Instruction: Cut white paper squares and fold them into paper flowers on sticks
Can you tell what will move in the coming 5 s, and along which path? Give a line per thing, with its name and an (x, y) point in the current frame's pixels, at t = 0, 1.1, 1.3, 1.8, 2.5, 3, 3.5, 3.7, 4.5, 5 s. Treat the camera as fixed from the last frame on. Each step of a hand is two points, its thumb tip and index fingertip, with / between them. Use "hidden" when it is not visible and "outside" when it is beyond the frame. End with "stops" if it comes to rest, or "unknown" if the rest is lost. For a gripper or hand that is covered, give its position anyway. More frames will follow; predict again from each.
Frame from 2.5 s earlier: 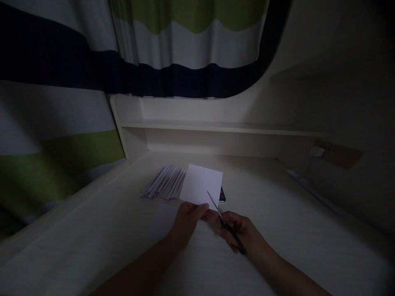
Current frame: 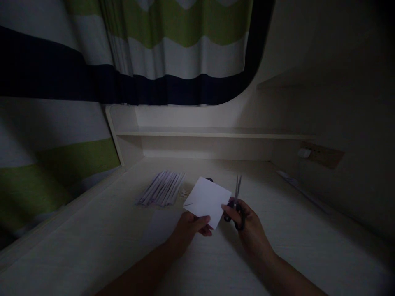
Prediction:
white paper square: (207, 201) (190, 189) (189, 190) (190, 189) (188, 190) (193, 192) (194, 192) (192, 194) (191, 194) (187, 194)
black-handled scissors: (236, 205) (213, 229) (213, 229) (214, 230) (215, 229) (214, 228) (215, 228) (214, 227) (212, 233) (225, 214)
left hand: (209, 216)/(212, 228) (198, 205)/(202, 215) (198, 205)/(202, 216) (199, 205)/(202, 215) (198, 205)/(203, 214) (201, 209)/(205, 219) (203, 209)/(207, 220) (202, 209)/(207, 221) (185, 198)/(186, 196) (183, 196)/(184, 194)
right hand: (226, 206)/(227, 201) (204, 236)/(206, 231) (204, 237)/(206, 232) (205, 236)/(207, 232) (205, 235)/(210, 233) (205, 234)/(208, 232) (205, 234)/(207, 232) (205, 233)/(208, 232) (202, 244)/(205, 235) (218, 217)/(220, 209)

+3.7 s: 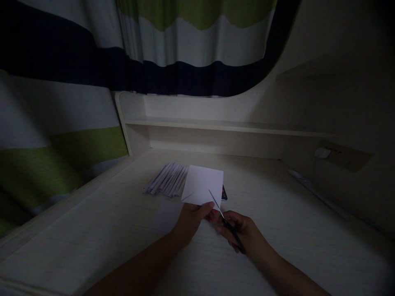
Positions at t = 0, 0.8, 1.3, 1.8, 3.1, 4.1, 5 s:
white paper square: (203, 187) (202, 187) (197, 186) (217, 217) (196, 180) (201, 183) (203, 186)
black-handled scissors: (225, 221) (223, 227) (236, 209) (243, 205) (225, 223) stops
left hand: (214, 202)/(218, 214) (196, 190)/(196, 188) (193, 188)/(194, 186) (212, 206)/(215, 207) (208, 198)/(208, 202) (213, 203)/(212, 205) (215, 206)/(214, 208)
right hand: (215, 227)/(218, 225) (213, 237)/(215, 228) (228, 211)/(229, 204) (233, 213)/(235, 203) (216, 232)/(216, 225) (216, 230)/(217, 228) (216, 229)/(218, 228)

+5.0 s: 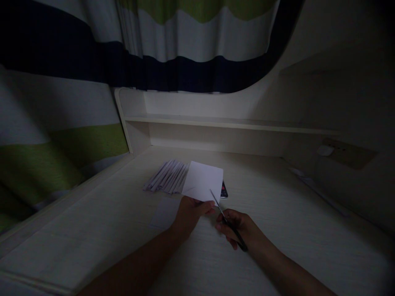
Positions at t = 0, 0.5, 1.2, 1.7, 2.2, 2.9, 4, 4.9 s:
white paper square: (203, 183) (203, 183) (203, 181) (200, 182) (223, 206) (224, 191) (203, 178) (199, 185)
black-handled scissors: (226, 220) (227, 221) (226, 220) (224, 223) (258, 191) (257, 196) (225, 219) (224, 221)
left hand: (215, 203)/(214, 205) (215, 203)/(213, 203) (216, 204)/(215, 203) (211, 199)/(210, 201) (217, 230)/(223, 221) (224, 213)/(224, 209) (211, 195)/(214, 204) (213, 199)/(215, 207)
right hand: (216, 225)/(218, 224) (216, 225)/(220, 226) (216, 224)/(222, 227) (213, 232)/(216, 225) (249, 192)/(244, 190) (242, 200)/(247, 193) (215, 225)/(215, 222) (214, 225)/(215, 223)

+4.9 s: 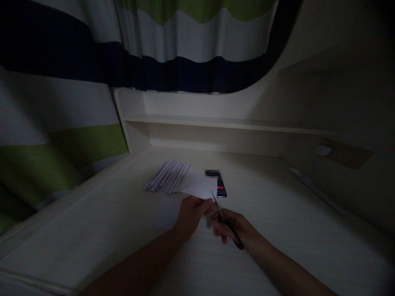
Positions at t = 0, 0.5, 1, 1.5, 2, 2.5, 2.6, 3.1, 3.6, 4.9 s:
white paper square: (199, 185) (199, 184) (199, 185) (201, 185) (203, 184) (206, 183) (206, 183) (207, 183) (205, 184) (173, 172)
left hand: (212, 199)/(214, 206) (213, 199)/(215, 208) (212, 199)/(215, 208) (215, 201)/(217, 210) (203, 191)/(203, 198) (204, 192)/(204, 203) (204, 192)/(204, 203) (205, 193)/(204, 203) (204, 194)/(204, 197) (174, 183)/(173, 177)
right hand: (213, 224)/(214, 222) (214, 224)/(215, 224) (214, 223)/(217, 225) (214, 223)/(217, 225) (214, 224)/(216, 226) (214, 224)/(217, 226) (214, 224)/(217, 226) (214, 223)/(218, 226) (215, 224)/(220, 228) (218, 215)/(219, 209)

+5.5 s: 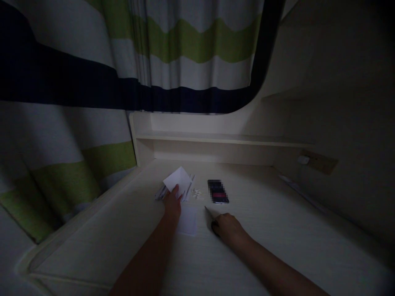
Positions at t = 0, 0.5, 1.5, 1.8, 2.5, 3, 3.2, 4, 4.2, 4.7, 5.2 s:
white paper square: (178, 181) (180, 181) (222, 208) (231, 226) (225, 210) (224, 211) (222, 210) (222, 209) (222, 209) (222, 210) (223, 212)
left hand: (183, 191)/(180, 184) (183, 189)/(181, 184) (217, 205)/(218, 205) (226, 220)/(225, 221) (224, 210)/(225, 208) (222, 211)/(223, 209) (221, 209)/(223, 207) (221, 204)/(223, 204) (223, 206)/(225, 204) (223, 209)/(222, 208) (223, 211)/(222, 211)
right hand: (217, 225)/(216, 228) (210, 229)/(210, 228) (248, 191)/(240, 193) (234, 207)/(233, 207) (235, 206)/(234, 202) (238, 214)/(232, 204) (238, 214)/(231, 203) (235, 216)/(225, 206) (234, 216)/(225, 206) (233, 208)/(232, 210) (229, 208)/(230, 214)

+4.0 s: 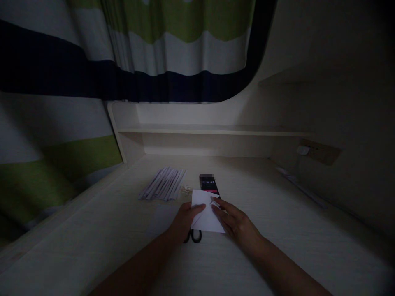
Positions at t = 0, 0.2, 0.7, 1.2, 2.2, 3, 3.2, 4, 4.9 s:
white paper square: (207, 210) (207, 211) (208, 212) (209, 214) (212, 212) (212, 214) (211, 216) (215, 208) (213, 214)
left hand: (205, 206)/(210, 204) (208, 208)/(211, 204) (208, 211)/(208, 208) (209, 212)/(209, 212) (209, 213)/(211, 211) (210, 213)/(210, 214) (210, 216)/(211, 216) (210, 208)/(212, 201) (213, 215)/(213, 208)
right hand: (221, 219)/(210, 207) (220, 219)/(210, 207) (220, 210)/(218, 212) (216, 210)/(218, 215) (217, 210)/(221, 213) (215, 212)/(218, 215) (217, 212)/(215, 208) (221, 206)/(220, 200) (225, 203)/(223, 202)

